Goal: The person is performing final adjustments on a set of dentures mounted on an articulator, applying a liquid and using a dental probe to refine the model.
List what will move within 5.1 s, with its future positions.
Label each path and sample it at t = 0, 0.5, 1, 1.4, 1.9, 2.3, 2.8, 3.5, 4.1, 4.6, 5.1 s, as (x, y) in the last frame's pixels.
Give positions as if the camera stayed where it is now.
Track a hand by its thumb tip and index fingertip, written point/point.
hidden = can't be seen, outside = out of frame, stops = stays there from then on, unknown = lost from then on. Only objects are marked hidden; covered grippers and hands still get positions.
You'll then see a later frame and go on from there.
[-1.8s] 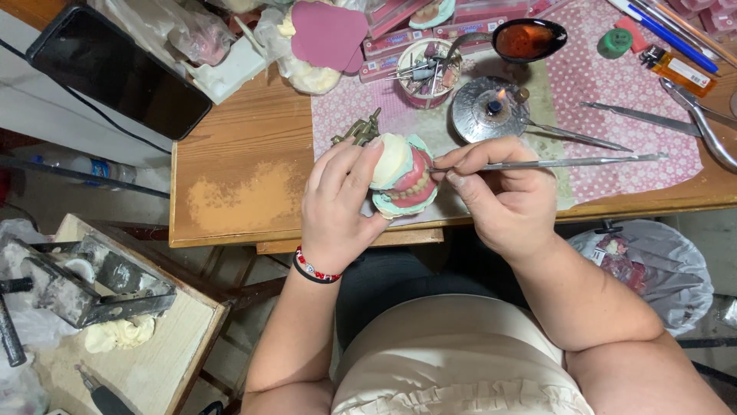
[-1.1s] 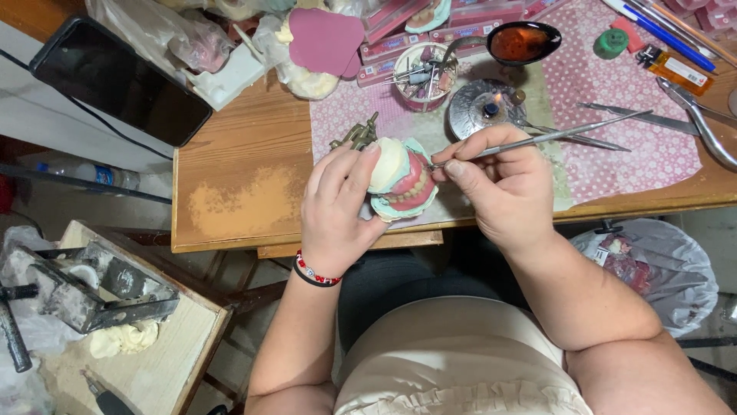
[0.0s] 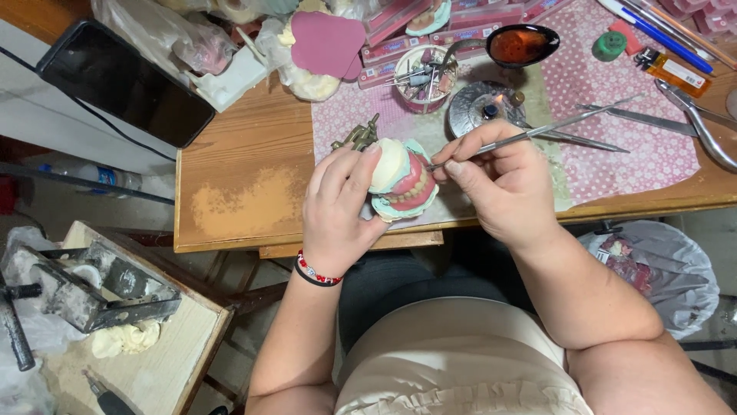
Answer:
long metal wax carver: (534, 131) (530, 184) (539, 199) (535, 201) (530, 210) (540, 203) (539, 199) (546, 154) (549, 148) (541, 162) (616, 129)
right hand: (448, 162)/(462, 156) (440, 183)/(454, 180) (435, 183)/(449, 185) (436, 182)/(448, 187) (431, 184)/(443, 192) (438, 181)/(448, 188) (436, 177)/(444, 188) (442, 169)/(457, 168) (439, 173)/(454, 172) (441, 171)/(451, 173) (508, 135)/(529, 134)

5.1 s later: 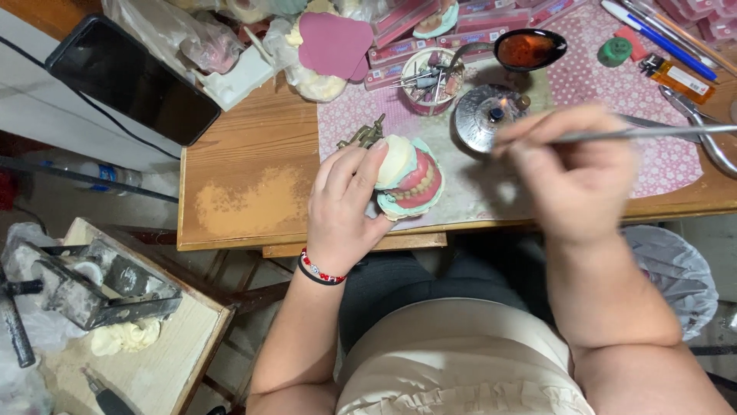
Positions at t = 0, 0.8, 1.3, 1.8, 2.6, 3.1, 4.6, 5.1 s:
denture model on articulator: (404, 176) (408, 174) (404, 173) (395, 177) (391, 176) (392, 186) (474, 229) (470, 235)
long metal wax carver: (624, 134) outside (650, 86) (476, 189) (431, 188) (628, 76) (621, 87) (621, 87)
plastic squeeze bottle with metal nozzle: hidden hidden (733, 114) (733, 114) (733, 114) (733, 114) outside (561, 239)
left hand: (398, 192)/(381, 147) (394, 191)/(383, 145) (408, 196)/(375, 138) (419, 202)/(366, 142) (412, 204)/(362, 141) (394, 227)/(361, 152) (455, 263)/(479, 175) (455, 272)/(476, 176)
right hand: (516, 138)/(537, 137) (585, 10)/(597, 4) (571, 85)/(615, 72) (449, 172)/(470, 171) (451, 170)/(474, 169) (651, 79)/(658, 66) (720, 109)/outside (549, 269)/(542, 192)

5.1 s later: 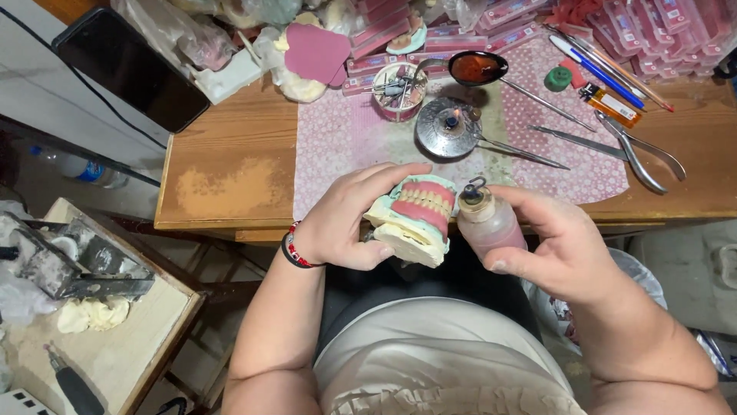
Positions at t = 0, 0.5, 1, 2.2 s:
denture model on articulator: (415, 218) (408, 219) (404, 223) (403, 207)
plastic squeeze bottle with metal nozzle: (489, 225) (484, 227) (483, 231) (701, 126)
left hand: (397, 247)/(425, 169) (388, 249)/(420, 172) (379, 251)/(417, 173) (386, 237)/(391, 162)
right hand: (490, 261)/(489, 193) (481, 265)/(487, 196) (477, 270)/(482, 201) (686, 127)/(679, 126)

